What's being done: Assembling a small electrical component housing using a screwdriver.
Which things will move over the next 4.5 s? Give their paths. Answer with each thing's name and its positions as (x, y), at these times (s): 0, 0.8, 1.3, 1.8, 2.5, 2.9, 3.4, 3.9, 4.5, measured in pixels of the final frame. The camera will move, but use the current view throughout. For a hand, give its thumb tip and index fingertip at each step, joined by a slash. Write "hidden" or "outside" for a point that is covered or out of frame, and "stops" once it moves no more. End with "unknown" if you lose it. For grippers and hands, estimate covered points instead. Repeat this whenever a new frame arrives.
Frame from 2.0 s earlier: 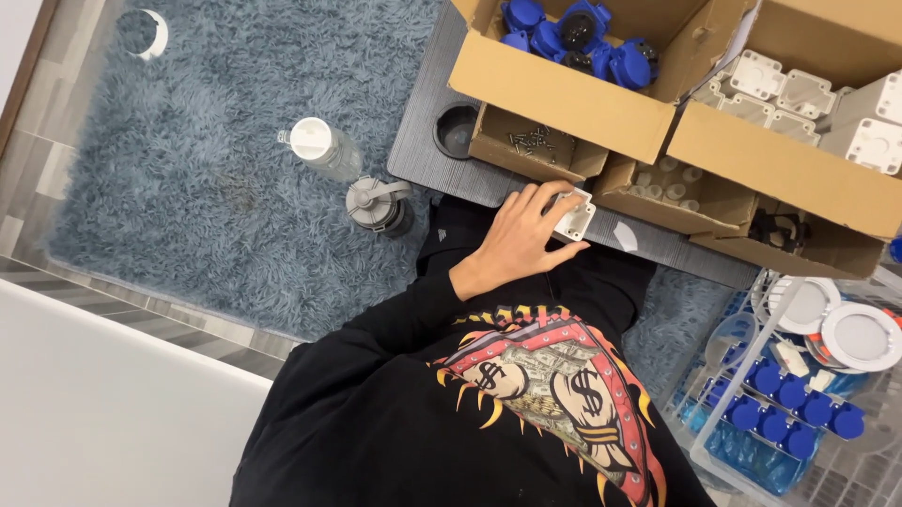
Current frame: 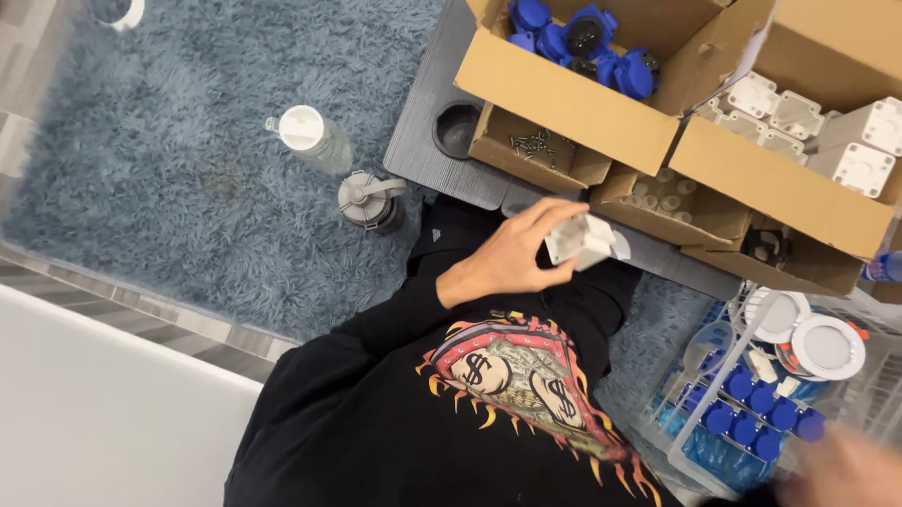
white square plastic housing: (581, 241) (584, 278) (582, 279) (580, 280) (574, 278) (572, 268) (561, 253) (562, 242) (566, 244)
left hand: (570, 262)/(584, 206) (573, 320)/(590, 239) (578, 307)/(600, 266) (572, 301)/(584, 244) (556, 272)/(579, 247) (541, 247)/(577, 246) (561, 285)/(557, 220) (566, 272)/(565, 220) (558, 276)/(566, 225)
right hand: (796, 481)/(794, 425) (571, 304)/(613, 253) (606, 287)/(601, 252) (581, 310)/(606, 262) (561, 305)/(601, 262) (570, 302)/(616, 259) (603, 279)/(627, 249) (613, 273)/(613, 263) (563, 253)/(560, 243)

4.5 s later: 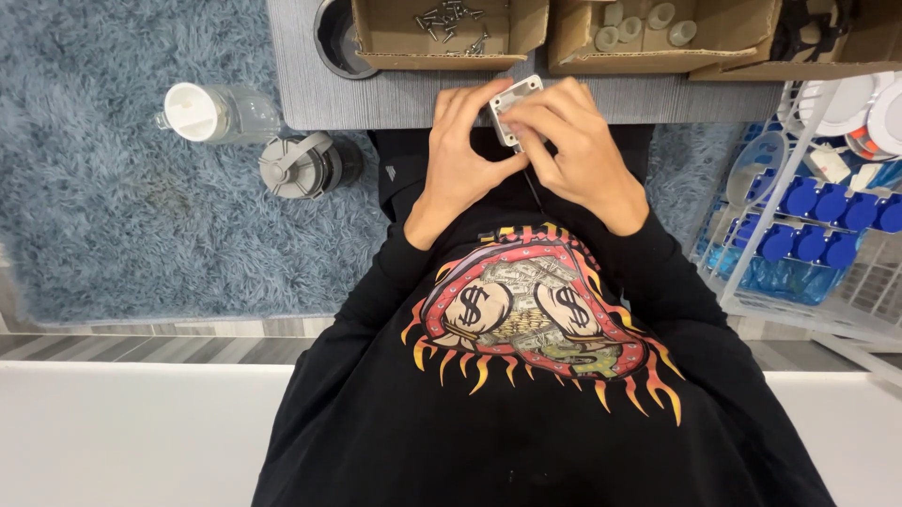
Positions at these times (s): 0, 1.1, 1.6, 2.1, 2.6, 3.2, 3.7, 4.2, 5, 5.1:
left hand: (525, 152)/(509, 83) (524, 157)/(515, 88) (530, 153)/(516, 86) (532, 154)/(514, 83) (532, 147)/(509, 80) (529, 159)/(529, 84) stops
right hand: (515, 128)/(505, 117) (526, 142)/(514, 130) (528, 149)/(513, 136) (526, 148)/(512, 136) (592, 104)/(595, 94) (576, 112)/(578, 102) (529, 128)/(520, 118) (532, 135)/(520, 121) (554, 95)/(547, 77) (555, 97)/(547, 78)

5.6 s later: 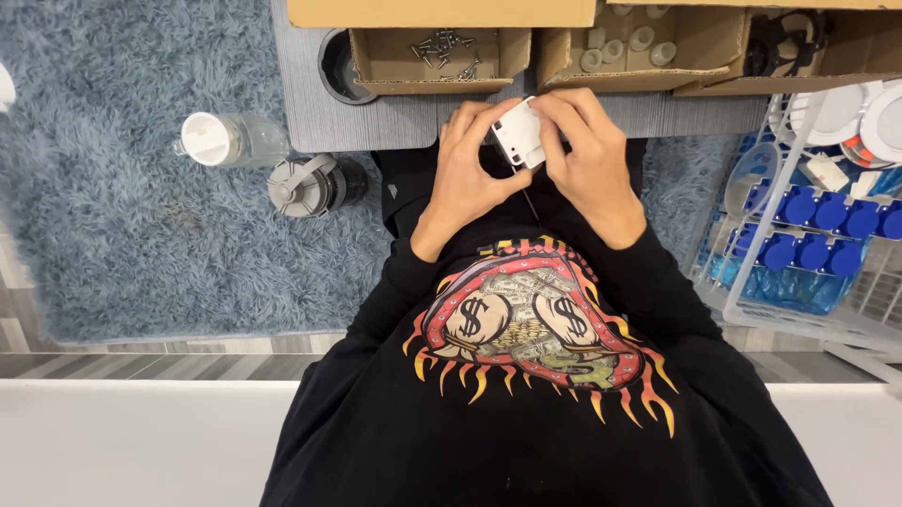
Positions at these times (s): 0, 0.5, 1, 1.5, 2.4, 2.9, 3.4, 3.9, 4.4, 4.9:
white square plastic housing: (520, 135) (520, 133) (516, 137) (517, 137) (508, 151) (533, 169) (526, 176) (538, 169) (534, 168) outside
left hand: (525, 173)/(517, 105) (531, 171)/(515, 97) (529, 175)/(514, 100) (530, 174)/(513, 99) (536, 181)/(501, 103) (541, 207)/(533, 156) (515, 174)/(520, 127) (535, 219)/(522, 127) (537, 205)/(534, 144) (528, 184)/(526, 142)
right hand: (546, 119)/(536, 102) (546, 107)/(534, 100) (541, 113)/(531, 107) (545, 111)/(532, 105) (578, 120)/(571, 117) (563, 168)/(551, 118) (540, 208)/(537, 157) (554, 185)/(560, 121) (545, 211)/(549, 150) outside

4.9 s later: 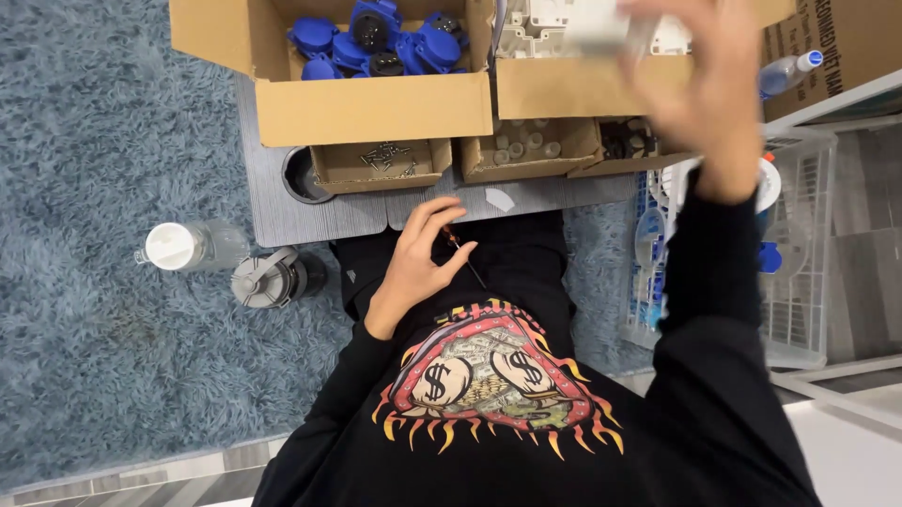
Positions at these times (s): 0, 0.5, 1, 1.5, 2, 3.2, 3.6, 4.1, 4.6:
white square plastic housing: (609, 25) hidden hidden hidden outside stops
white socket with blue cap: (746, 287) (746, 287) (746, 287) (748, 287) (633, 230) (432, 233) stops
left hand: (470, 244)/(462, 210) (473, 251)/(472, 230) (479, 240)/(477, 222) (473, 242)/(471, 225) (476, 248)/(477, 215) (435, 224)/(430, 207) (443, 221)/(426, 207) (437, 219)/(428, 206) (435, 220)/(428, 204)

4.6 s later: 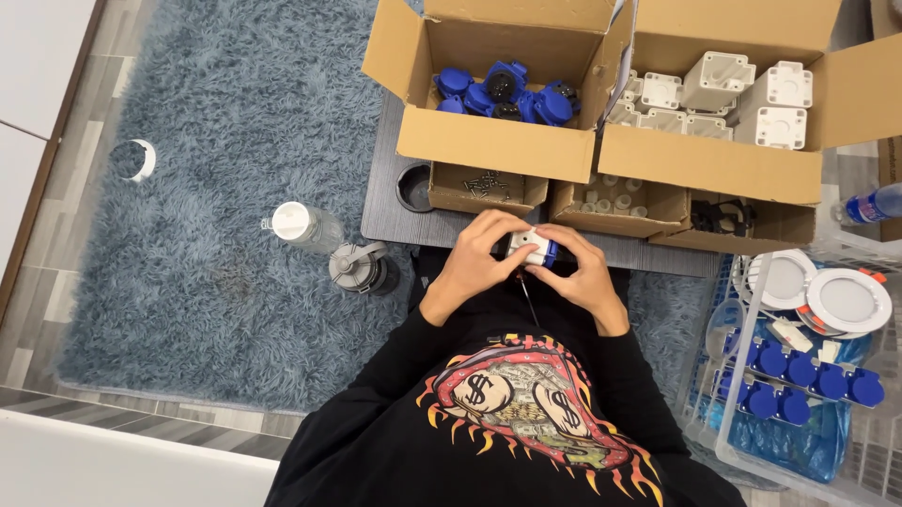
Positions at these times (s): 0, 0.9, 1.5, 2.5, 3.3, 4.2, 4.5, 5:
orange-handled screwdriver: (523, 284) (523, 284) (523, 284) (523, 284) (523, 284) (523, 284) (523, 284) (539, 293)
left hand: (531, 245)/(530, 229) (538, 247)/(536, 235) (549, 237)/(552, 228) (572, 243)/(575, 230) (548, 260)/(550, 234) stops
right hand: (529, 266)/(537, 232) (529, 265)/(538, 232) (529, 267)/(541, 233) (538, 266)/(549, 240) (549, 315)/(551, 295) (535, 319)/(531, 316) (547, 334)/(537, 311) (562, 298)/(550, 290)

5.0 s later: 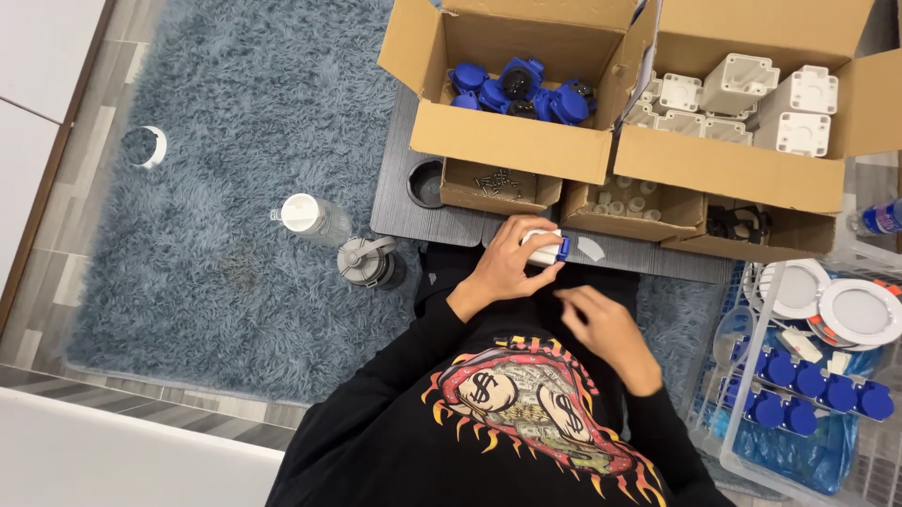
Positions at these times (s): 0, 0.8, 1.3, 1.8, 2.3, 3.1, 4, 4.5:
orange-handled screwdriver: (556, 317) (576, 316) (603, 309) (668, 291) (662, 292) (660, 289) (652, 291) (650, 286)
right hand: (570, 305)/(558, 297) (569, 335)/(563, 318) (627, 329)/(626, 306) (708, 316)/(711, 301) (708, 311)/(709, 301) (703, 311)/(706, 300) (694, 300)/(686, 283) (687, 307)/(690, 286)

